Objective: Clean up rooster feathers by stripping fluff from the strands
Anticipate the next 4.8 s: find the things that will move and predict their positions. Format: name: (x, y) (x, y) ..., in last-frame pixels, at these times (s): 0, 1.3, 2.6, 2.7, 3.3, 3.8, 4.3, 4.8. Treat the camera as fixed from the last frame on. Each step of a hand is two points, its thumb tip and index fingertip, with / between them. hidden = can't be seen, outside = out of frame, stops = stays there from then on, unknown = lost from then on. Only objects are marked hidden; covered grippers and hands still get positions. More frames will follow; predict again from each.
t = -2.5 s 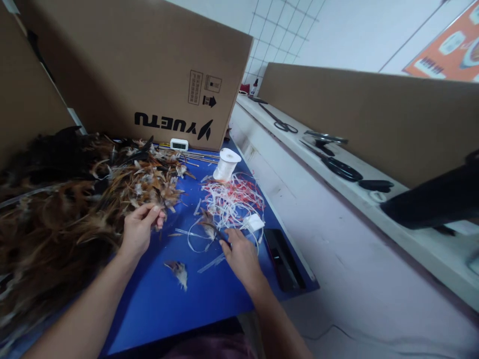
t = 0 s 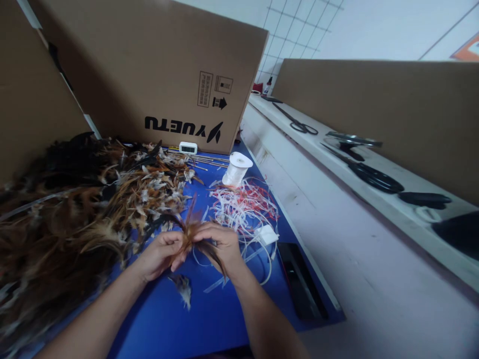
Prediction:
bunch of brown rooster feathers: (188, 236) (172, 223) (165, 207) (165, 208) (166, 209) stops
left hand: (187, 245)/(186, 251) (177, 229)/(172, 240) (170, 224)/(167, 229) (169, 224)/(167, 229) (171, 225)/(167, 231) (171, 225)/(167, 230) (172, 226)/(168, 230) (172, 226)/(171, 228)
right hand: (192, 246)/(191, 242) (191, 238)/(188, 236) (245, 200)/(244, 204) (248, 194)/(247, 198) (239, 206)/(239, 211) (248, 207)/(240, 200) (252, 201)/(249, 201) (260, 198)/(261, 197)

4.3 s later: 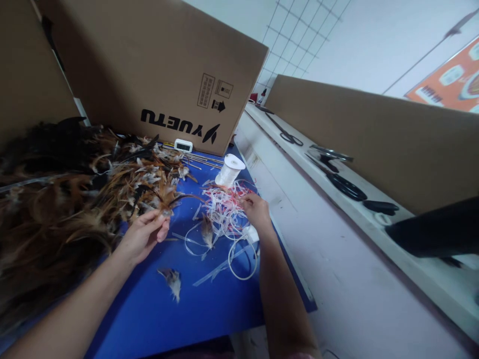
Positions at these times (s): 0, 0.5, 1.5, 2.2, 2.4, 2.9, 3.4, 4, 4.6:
bunch of brown rooster feathers: (165, 199) (165, 202) (165, 200) (164, 201) (166, 204) (173, 206) (173, 204) (187, 227) (194, 214)
thin white ribbon strip: hidden (249, 202) (241, 203) (192, 219) (189, 219) (185, 221) (185, 221) (183, 229) (181, 223)
left hand: (167, 218)/(163, 223) (168, 218)/(166, 220) (168, 219)/(165, 222) (167, 218)/(164, 222) (170, 219)/(168, 223) (174, 220)/(174, 220) (173, 218)/(174, 219) (182, 234)/(183, 236) (179, 228)/(184, 237)
right hand: (243, 201)/(240, 201) (253, 196)/(253, 197) (245, 203)/(247, 196) (200, 220)/(205, 212) (199, 223)/(204, 215) (196, 228)/(199, 220) (200, 226)/(191, 225) (194, 229)/(191, 232) (185, 222)/(186, 226)

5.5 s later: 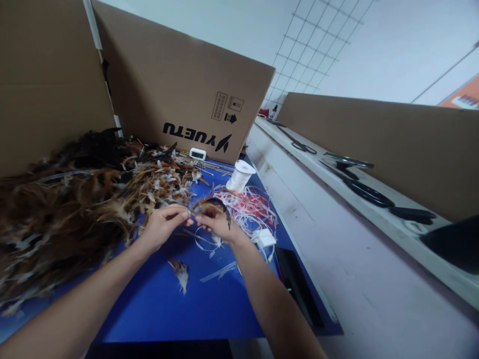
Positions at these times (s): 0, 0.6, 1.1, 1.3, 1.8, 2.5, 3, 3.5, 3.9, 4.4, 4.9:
bunch of brown rooster feathers: (203, 205) (202, 206) (203, 206) (202, 207) (201, 210) (201, 213) (198, 215) (192, 222) (197, 221) (200, 222) (199, 231)
thin white ribbon strip: (192, 214) (189, 213) (194, 216) (194, 218) (195, 219) (195, 221) (195, 220) (194, 221) (199, 220) (202, 224) (202, 224)
left hand: (188, 215)/(191, 222) (186, 217)/(190, 218) (190, 222)/(196, 220) (193, 219)/(196, 223) (191, 220)/(194, 218) (192, 221)/(193, 222) (190, 220)/(192, 221) (192, 219)/(190, 221) (196, 222)/(194, 218) (200, 227)/(195, 225) (202, 230)/(198, 230)
right hand: (195, 216)/(197, 219) (193, 214)/(191, 217) (198, 215)/(199, 218) (198, 216)/(202, 219) (197, 219)/(201, 223) (195, 223)/(199, 225) (194, 223)/(199, 224) (197, 224)/(194, 222) (206, 220)/(202, 218) stops

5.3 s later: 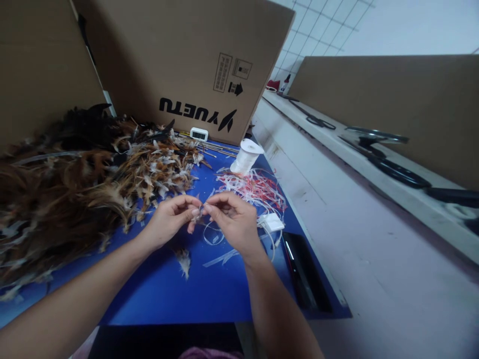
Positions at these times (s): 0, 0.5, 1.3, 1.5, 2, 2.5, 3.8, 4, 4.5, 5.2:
bunch of brown rooster feathers: (199, 215) (198, 213) (200, 217) (198, 217) (196, 215) (195, 213) (195, 220) (196, 221) (194, 226) (194, 226)
left hand: (200, 209)/(202, 207) (200, 209)/(197, 206) (204, 214)/(200, 217) (202, 214)/(199, 214) (200, 211)/(196, 213) (200, 213)/(192, 210) (196, 210)/(192, 205) (196, 209)/(191, 203) (196, 209)/(191, 201) (195, 208)/(188, 199)
right hand: (208, 206)/(206, 205) (208, 204)/(207, 202) (208, 207)/(204, 206) (204, 213)/(202, 215) (203, 214)/(202, 217) (203, 216)/(200, 214) (198, 212)/(198, 210) stops

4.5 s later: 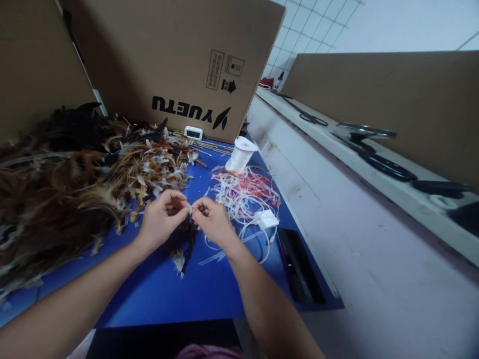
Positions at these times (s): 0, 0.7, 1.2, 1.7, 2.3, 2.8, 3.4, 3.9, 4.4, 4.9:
left hand: (190, 208)/(184, 201) (188, 206)/(182, 198) (190, 206)/(180, 196) (188, 204)/(179, 196) (186, 202)/(176, 195) (186, 201)/(178, 194) (191, 206)/(191, 202) (191, 205)/(190, 203) (186, 200)/(185, 206) (184, 199)/(184, 206)

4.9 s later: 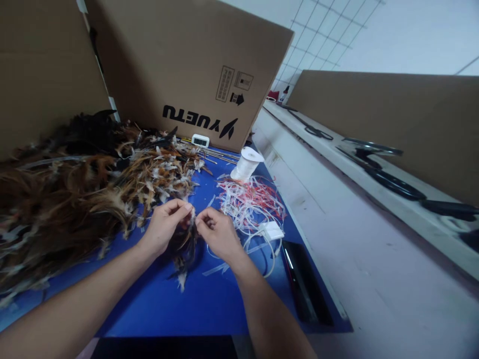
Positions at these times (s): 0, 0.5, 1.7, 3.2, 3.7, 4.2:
bunch of brown rooster feathers: (188, 230) (189, 227) (180, 182) outside outside outside
thin white ribbon strip: (193, 212) (190, 208) (180, 198) outside hidden hidden
left hand: (193, 207)/(191, 213) (189, 202)/(189, 206) (182, 198)/(178, 202) outside outside unknown
right hand: (200, 222)/(196, 225) (192, 221)/(194, 215) (207, 210)/(204, 207) (201, 252)/(189, 250) (197, 249)/(188, 253) (193, 254)/(185, 259)

